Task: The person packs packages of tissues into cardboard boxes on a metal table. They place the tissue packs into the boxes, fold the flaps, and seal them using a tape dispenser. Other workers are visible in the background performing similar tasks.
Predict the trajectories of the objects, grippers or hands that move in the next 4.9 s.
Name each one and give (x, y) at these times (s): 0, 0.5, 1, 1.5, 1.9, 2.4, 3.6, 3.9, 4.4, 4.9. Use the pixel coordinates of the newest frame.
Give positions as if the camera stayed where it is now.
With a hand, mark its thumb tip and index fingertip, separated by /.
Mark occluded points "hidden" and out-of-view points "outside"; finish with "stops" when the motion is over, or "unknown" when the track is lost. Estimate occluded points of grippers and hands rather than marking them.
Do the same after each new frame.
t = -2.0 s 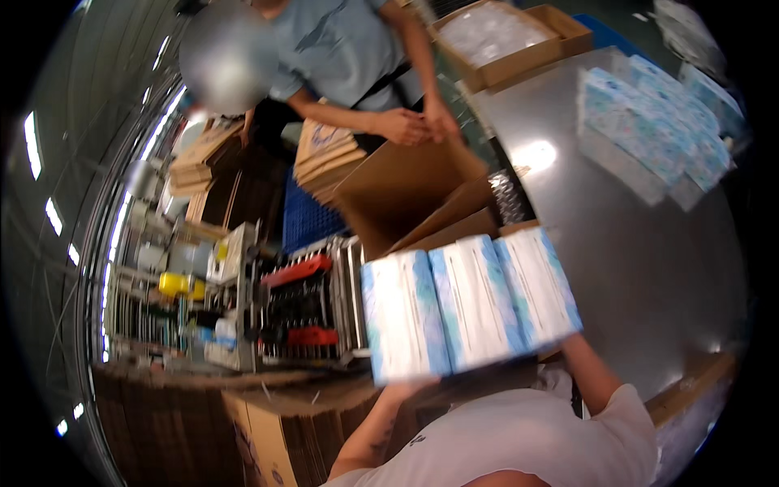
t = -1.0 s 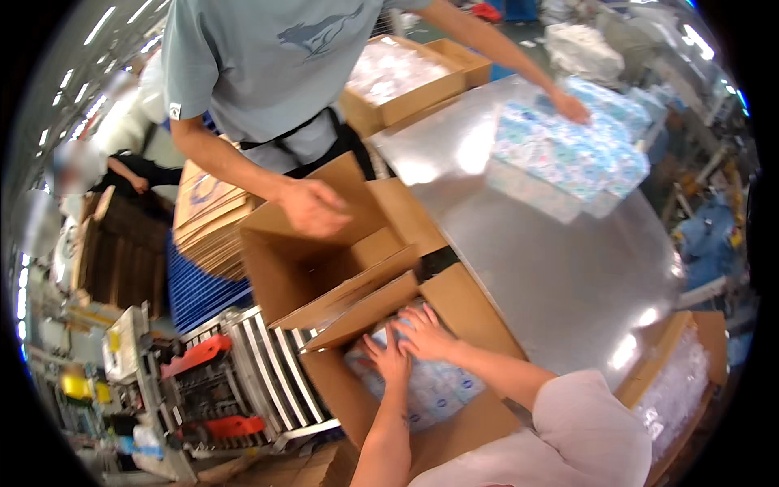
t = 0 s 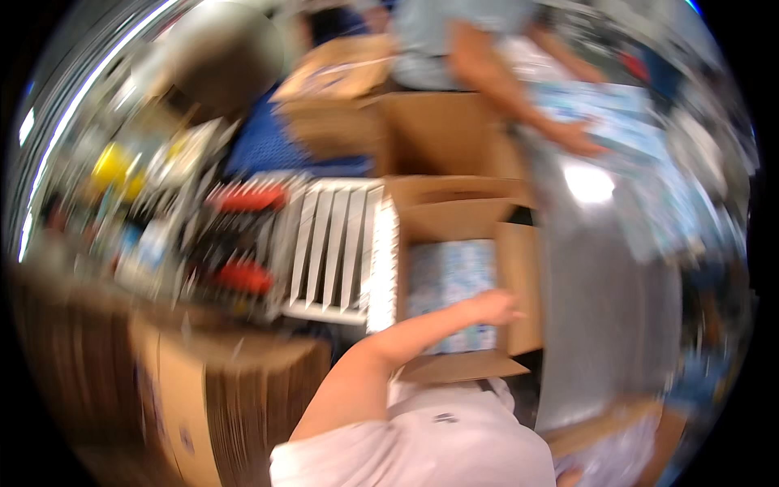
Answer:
printed cardboard box: (463, 292) (455, 296) (446, 290) (432, 283) (432, 286) (453, 289) (460, 290) (456, 289) (459, 286) (462, 278)
left hand: (518, 317)/(517, 301) (429, 318)/(416, 280) (450, 320)/(444, 294) (458, 329)/(455, 301) (450, 325)/(453, 301) (447, 323)/(451, 300) (404, 315)/(415, 295) (405, 311)/(415, 294) (412, 311)/(421, 288) (420, 309)/(429, 293)
right hand: (583, 459)/(583, 460) (612, 398)/(614, 400) (623, 372)/(629, 375) (567, 339)/(578, 340) (543, 336)/(556, 332) (511, 328)/(518, 324) (518, 345)/(512, 344) (518, 343)/(514, 340) (523, 342)/(518, 340) (529, 339)/(526, 339)

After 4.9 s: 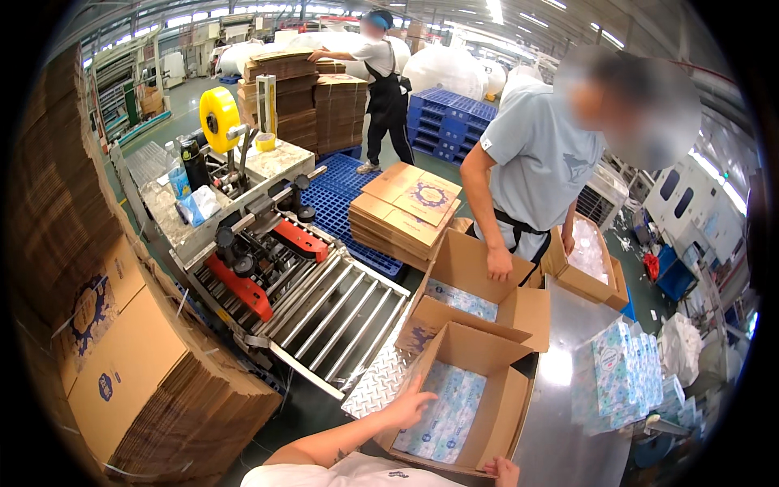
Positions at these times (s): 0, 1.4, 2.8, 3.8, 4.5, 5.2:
printed cardboard box: (456, 399) (446, 407) (448, 400) (461, 406) (477, 410) (488, 406)
bunch of three blue tissue packs: hidden hidden hidden (645, 373) (652, 383) (633, 406)
left hand: (423, 408)/(437, 398) (282, 345)/(275, 331) (292, 322)/(303, 321) (416, 422)/(389, 406) (473, 433)/(472, 412) (496, 450)/(492, 434)
right hand: (499, 460)/(493, 462) (502, 470)/(495, 469) (493, 467)/(483, 466) (513, 471)/(509, 470) (597, 400)/(605, 397) (617, 447)/(625, 424)

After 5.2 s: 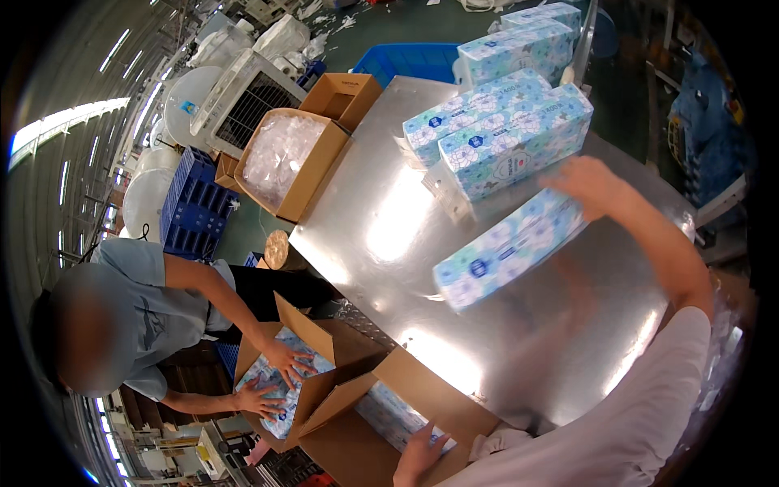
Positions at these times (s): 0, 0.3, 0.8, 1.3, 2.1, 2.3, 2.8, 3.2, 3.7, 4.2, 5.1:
printed cardboard box: (392, 424) (385, 425) (383, 444) (383, 444) (383, 444) (383, 444) (383, 444) (383, 444) (383, 444) (403, 434) (369, 445)
bunch of three blue tissue packs: (511, 195) (513, 158) (533, 229) (528, 322) (438, 378) (389, 422) (349, 475) (397, 445) (403, 433) (370, 451) (370, 451)
left hand: (447, 435)/(434, 420) (449, 433)/(432, 420) (457, 418)/(435, 396) (510, 411)/(520, 374) (417, 459)/(364, 413) outside/(358, 467) (341, 473)/(307, 468) (341, 411)/(340, 407) (410, 427)/(388, 409) (408, 443)/(407, 437) (346, 462)/(349, 465)
right hand: (581, 213)/(547, 184) (468, 108)/(464, 101) (462, 194)/(471, 187) (598, 257)/(599, 220) (516, 316)/(490, 318) (464, 362)/(447, 360) (377, 432)/(366, 408) (356, 416)/(352, 392) (378, 414)/(364, 401) (411, 428)/(400, 411) (399, 372)/(396, 380)

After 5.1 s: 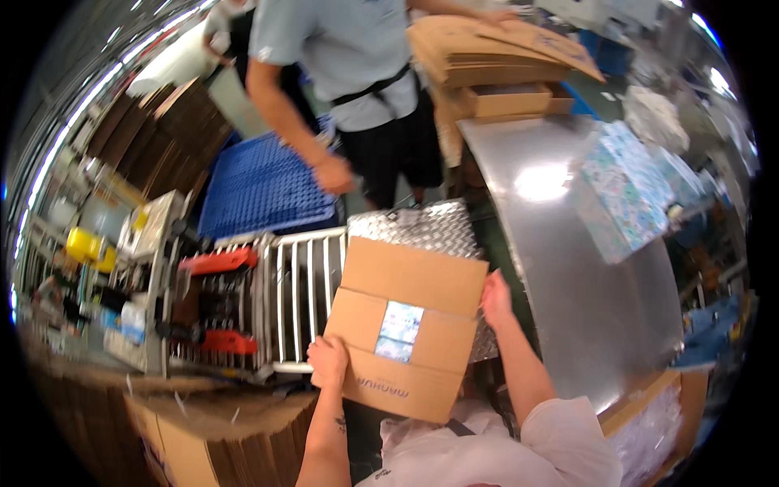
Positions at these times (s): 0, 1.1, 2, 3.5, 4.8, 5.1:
printed cardboard box: (402, 329) (232, 291) (191, 311) hidden hidden hidden
printed cardboard box: (183, 450) (183, 450) outside (405, 344) (429, 349) (458, 336)
left hand: (331, 338)/(324, 344) (258, 283)/(241, 277) (196, 449)/(189, 443) (314, 323)/(299, 302) (335, 380)/(333, 384) (344, 350)/(350, 353)
right hand: (496, 274)/(485, 280) (286, 303)/(289, 295) (440, 336)/(437, 325) (471, 379)/(470, 370) (441, 350)/(446, 327) (538, 310)/(530, 293)

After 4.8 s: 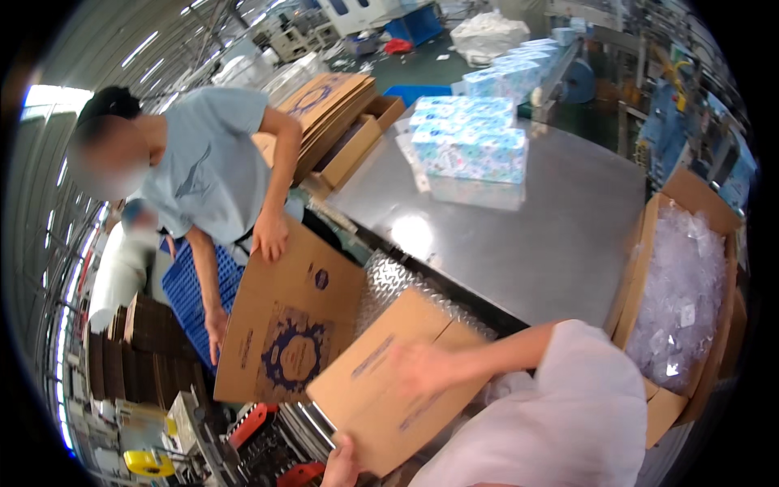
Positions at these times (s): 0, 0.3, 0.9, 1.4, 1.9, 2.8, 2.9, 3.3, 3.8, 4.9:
printed cardboard box: (402, 380) (433, 351) (367, 405) (393, 380) (409, 358) (406, 368) (408, 361) stops
bunch of three blue tissue packs: (469, 136) (469, 136) (469, 136) (469, 136) (469, 136) (457, 144) (450, 147) (458, 197) (489, 209) (388, 361)
left hand: (353, 444)/(364, 448) (369, 421)/(380, 420) (397, 446)/(384, 428) (358, 444)/(337, 437) (388, 407)/(378, 400) (401, 420)/(382, 419) (381, 407)/(359, 409) (462, 289)/(451, 252) (466, 218)/(438, 218) (388, 410)/(355, 405)
right hand: (398, 376)/(390, 358) (461, 290)/(449, 282) (444, 318)/(446, 342) (435, 325)/(422, 314) (458, 329)/(461, 321) (444, 118)/(450, 118) (445, 114)/(452, 117) (416, 175)/(426, 177) (535, 171)/(522, 177) (419, 320)/(408, 309)

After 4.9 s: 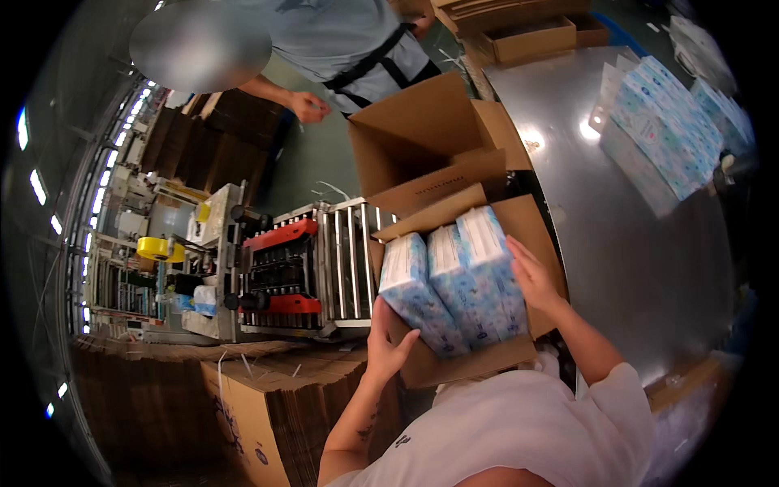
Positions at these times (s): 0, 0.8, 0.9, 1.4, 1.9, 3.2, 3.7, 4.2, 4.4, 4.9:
bunch of three blue tissue packs: (453, 286) (474, 290) (466, 288) (479, 283) (476, 290) stops
clear plastic adhesive hooks: hidden hidden hidden hidden (623, 462) (534, 318) (487, 242) (458, 270) (446, 285) (441, 292)
left hand: (417, 329)/(392, 304) (467, 254)/(455, 241) (485, 266)/(470, 248) (508, 308)/(500, 275) (522, 301)/(522, 278) (527, 316)/(529, 320) (492, 251)/(494, 244) (466, 273)/(458, 266) (452, 285)/(445, 286) (449, 300)/(443, 284)
right hand: (509, 265)/(506, 244) (469, 251)/(467, 234) (493, 269)/(488, 247) (651, 421)/(654, 422) (622, 462)/(622, 464) (546, 348)/(544, 348) (661, 422)/(655, 423) (634, 468)/(643, 471) (661, 435)/(671, 432) (667, 290)/(669, 280)

